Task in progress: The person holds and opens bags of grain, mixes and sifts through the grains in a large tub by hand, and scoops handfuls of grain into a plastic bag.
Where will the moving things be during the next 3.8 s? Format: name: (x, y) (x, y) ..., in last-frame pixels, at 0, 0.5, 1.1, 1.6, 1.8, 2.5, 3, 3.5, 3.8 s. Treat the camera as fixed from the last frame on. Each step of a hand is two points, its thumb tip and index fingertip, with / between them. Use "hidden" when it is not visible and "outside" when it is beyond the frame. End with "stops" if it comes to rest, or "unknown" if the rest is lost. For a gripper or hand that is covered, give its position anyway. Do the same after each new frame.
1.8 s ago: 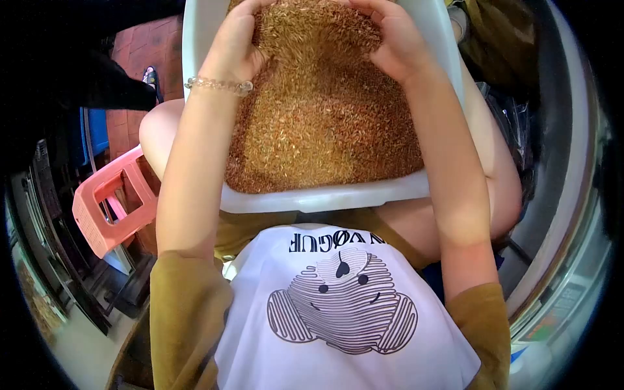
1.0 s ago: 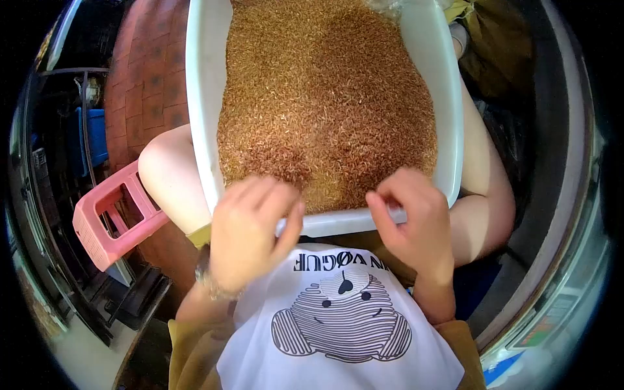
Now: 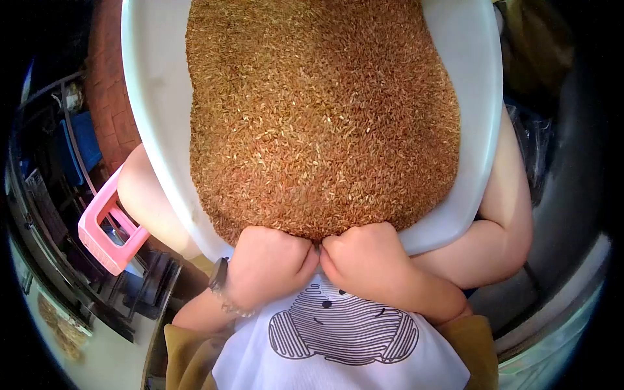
left hand: (314, 251)/(296, 257) (312, 251)/(298, 254) (309, 252)/(297, 255) (312, 250)/(294, 259) (314, 250)/(295, 259) (317, 189)/(298, 192) (305, 94)/(295, 120) (304, 135)/(297, 120) (249, 57)/(251, 38)
right hand: (327, 256)/(339, 259) (330, 257)/(337, 260) (333, 262)/(344, 262) (349, 131)/(349, 119) (372, 211)/(385, 213) (319, 202)/(326, 191) (300, 125)/(330, 118) (335, 150)/(322, 124) (366, 30)/(358, 10)

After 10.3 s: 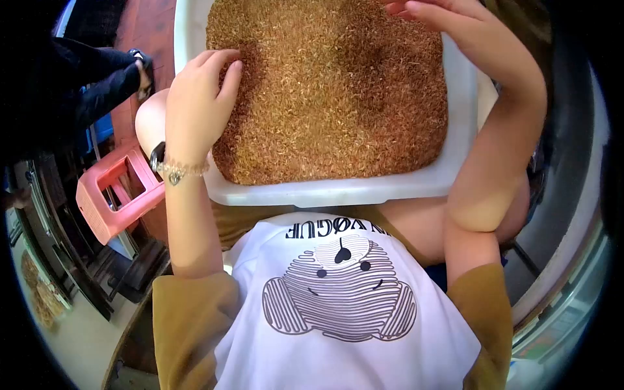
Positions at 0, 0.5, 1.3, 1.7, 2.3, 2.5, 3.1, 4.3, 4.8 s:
left hand: (236, 63)/(234, 57) (244, 77)/(251, 52) (255, 79)/(258, 70) (260, 80)/(261, 71) (326, 132)/(321, 79) (328, 97)/(320, 45) (334, 28)/outside (281, 17)/(279, 8) (284, 155)/(262, 100)
right hand: (409, 2)/outside (404, 48)/(403, 30) (386, 138)/(379, 125) (317, 124)/(314, 113) (328, 113)/(332, 65) (330, 88)/(331, 32) (329, 9)/outside (382, 10)/outside (357, 114)/(355, 66)

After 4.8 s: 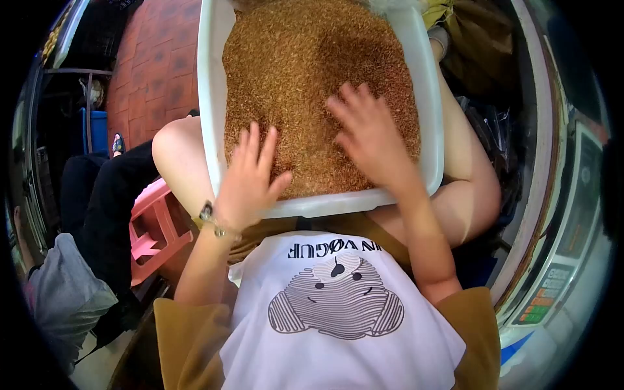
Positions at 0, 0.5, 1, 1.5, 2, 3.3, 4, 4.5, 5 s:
left hand: (285, 170)/(267, 128) (312, 105)/(289, 62) (280, 59)/(283, 31) (313, 104)/(286, 100) (277, 72)/(251, 51) (274, 72)/(250, 54) (275, 73)/(253, 53) (272, 74)/(254, 52) (281, 76)/(267, 56)
right hand: (338, 135)/(334, 100) (290, 86)/(288, 47) (322, 45)/(331, 17) (327, 74)/(348, 50) (368, 61)/(385, 42) (358, 59)/(380, 43) (342, 61)/(363, 42) (341, 60)/(361, 41) (353, 58)/(359, 60)

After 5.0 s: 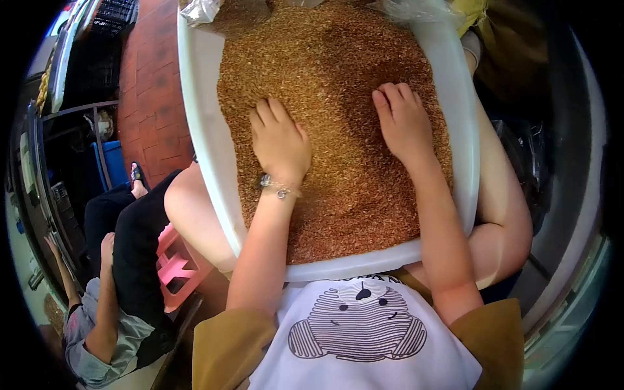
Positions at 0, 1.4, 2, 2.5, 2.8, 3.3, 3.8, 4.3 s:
clear plastic zip bag: hidden outside outside outside (296, 140) (354, 262) (181, 138) (239, 113)
left hand: (291, 121)/(270, 99) (354, 132)/(349, 105) (336, 157)/(323, 122) (325, 140)/(317, 104) (272, 290)/(127, 210) (258, 282)/(258, 280) (168, 258)/(168, 262) (203, 185)/(184, 161)
right hand: (375, 94)/(382, 91) (353, 102)/(354, 70) outside outside (346, 285)/(324, 300) (324, 335)/(316, 340) (401, 75)/(403, 55) (357, 103)/(343, 102)

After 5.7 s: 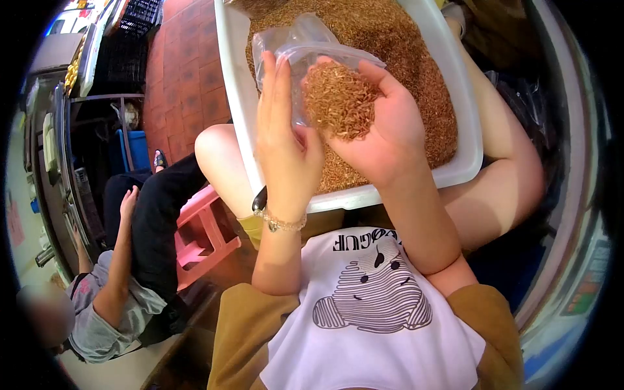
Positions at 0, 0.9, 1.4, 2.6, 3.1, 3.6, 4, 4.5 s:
clear plastic zip bag: (304, 57) (304, 74) (274, 53) (315, 55) (314, 68) (303, 78) (316, 93) (318, 96)
left hand: (295, 125)/(280, 55) (284, 109)/(258, 54) (263, 91)/(222, 41) (318, 115)/(289, 50) (313, 126)/(281, 62) (296, 124)/(248, 68) (311, 141)/(268, 92) (318, 146)/(282, 94)
right hand: (362, 66)/(330, 54) (437, 65)/(384, 41) (375, 96)/(376, 74) (362, 38)/(351, 50) (372, 41)/(327, 47) (433, 65)/(406, 51) (351, 129)/(355, 102) (372, 87)/(366, 101)

